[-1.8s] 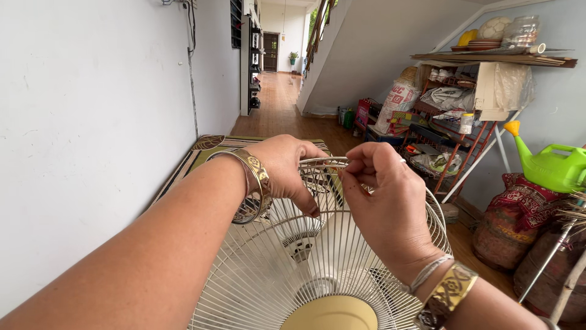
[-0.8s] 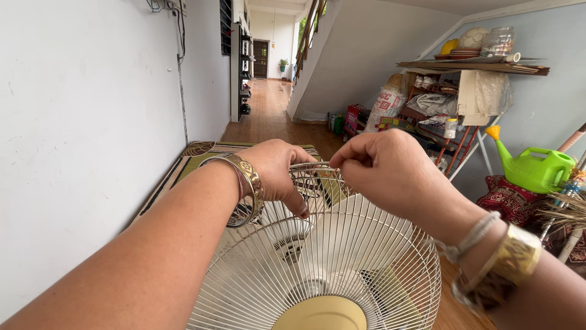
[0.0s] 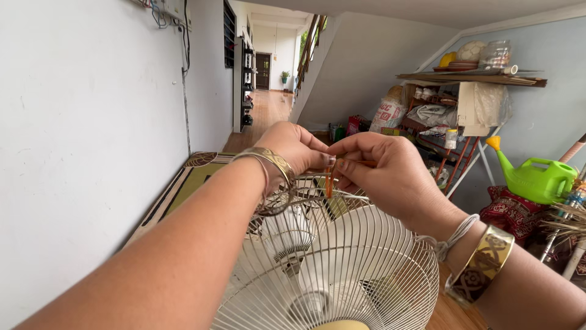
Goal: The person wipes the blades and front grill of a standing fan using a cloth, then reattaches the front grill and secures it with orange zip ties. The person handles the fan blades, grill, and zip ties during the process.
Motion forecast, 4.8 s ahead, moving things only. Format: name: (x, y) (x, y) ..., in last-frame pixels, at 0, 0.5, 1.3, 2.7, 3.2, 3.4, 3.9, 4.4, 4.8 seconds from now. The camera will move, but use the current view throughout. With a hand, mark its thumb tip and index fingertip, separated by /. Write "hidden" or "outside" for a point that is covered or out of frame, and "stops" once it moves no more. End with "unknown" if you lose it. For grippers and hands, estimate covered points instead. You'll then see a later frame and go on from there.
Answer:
orange zip tie: (330, 179) (327, 158) (320, 159) (337, 156) (339, 156) (340, 153) (338, 137) (339, 150) (340, 149)
left hand: (333, 160)/(331, 154) (328, 134)/(327, 128) (320, 120)/(318, 117) (332, 204)/(308, 194) (327, 201)/(304, 192) (333, 204)/(305, 199) (335, 159)/(331, 144) (339, 164)/(333, 158) (338, 162)/(329, 162)
right hand: (339, 162)/(331, 156) (340, 142)/(334, 136) (326, 146)/(320, 156) (346, 146)/(337, 152) (348, 144)/(339, 150) (348, 140)/(340, 148) (342, 134)/(336, 141) (356, 141)/(349, 144) (348, 148)/(344, 154)

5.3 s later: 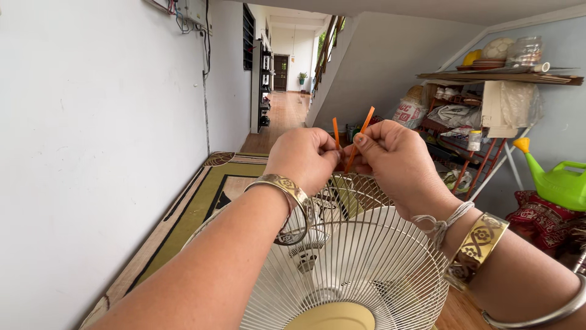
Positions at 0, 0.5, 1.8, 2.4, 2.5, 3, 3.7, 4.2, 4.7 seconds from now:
orange zip tie: (351, 154) (354, 147) (346, 160) (344, 159) (344, 157) (345, 156) (342, 160) (345, 159) (345, 165)
left hand: (339, 154)/(336, 157) (337, 168)/(335, 163) (347, 172)/(340, 170) (344, 174)/(338, 168) (344, 175)/(336, 172) (346, 174)/(340, 169) (345, 173)/(339, 174) stops
right hand: (359, 137)/(354, 145) (361, 129)/(360, 136) (348, 158)/(339, 151) (349, 149)/(343, 147) (349, 146)/(344, 145) (357, 141)/(353, 136) (349, 155)/(345, 154) (354, 157)/(348, 154) (355, 166)/(354, 149)

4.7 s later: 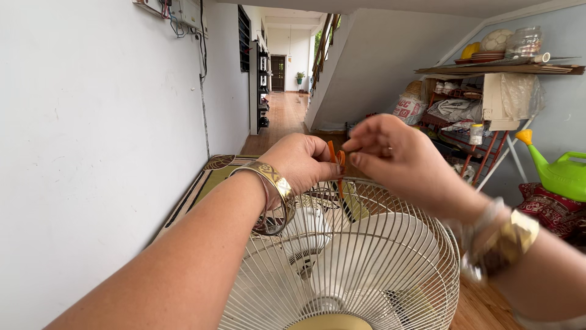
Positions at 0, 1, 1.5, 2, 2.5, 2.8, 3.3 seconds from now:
right hand: (350, 165)/(349, 146) (353, 167)/(353, 149) (345, 163)/(336, 156) (343, 164)/(338, 162) (344, 171)/(335, 173) (345, 164)/(342, 171) (346, 167)/(339, 164)

